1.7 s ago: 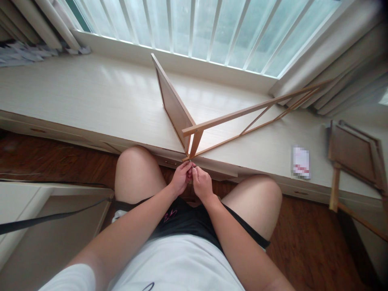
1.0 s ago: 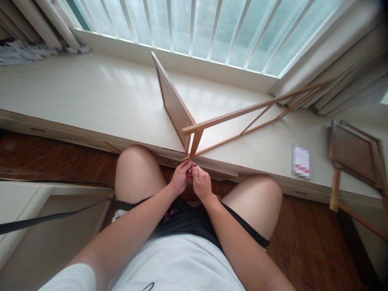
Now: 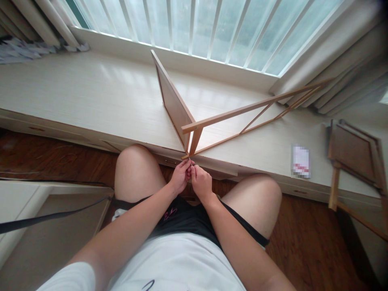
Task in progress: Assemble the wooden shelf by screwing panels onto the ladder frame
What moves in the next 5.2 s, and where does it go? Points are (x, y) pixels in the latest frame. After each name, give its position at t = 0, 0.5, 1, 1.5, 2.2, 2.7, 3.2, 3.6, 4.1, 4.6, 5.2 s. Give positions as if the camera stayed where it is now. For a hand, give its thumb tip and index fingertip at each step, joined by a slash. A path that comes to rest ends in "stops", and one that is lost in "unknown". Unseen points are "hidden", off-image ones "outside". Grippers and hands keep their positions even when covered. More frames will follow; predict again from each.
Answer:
left hand: (191, 162)/(192, 164) (191, 161)/(193, 164) (191, 162)/(193, 164) (191, 162)/(193, 165) (191, 161)/(193, 164) (180, 154)/(188, 160) (184, 155)/(186, 165) (186, 157)/(189, 165) (188, 158)/(190, 166) stops
right hand: (193, 168)/(192, 174) (194, 167)/(191, 175) (196, 165)/(193, 176) (196, 165)/(193, 175) (194, 166)/(192, 176) (195, 166)/(192, 176) (194, 167)/(192, 175) (196, 168)/(195, 175) (198, 168)/(199, 178) (200, 169)/(198, 176) (203, 167)/(198, 177)

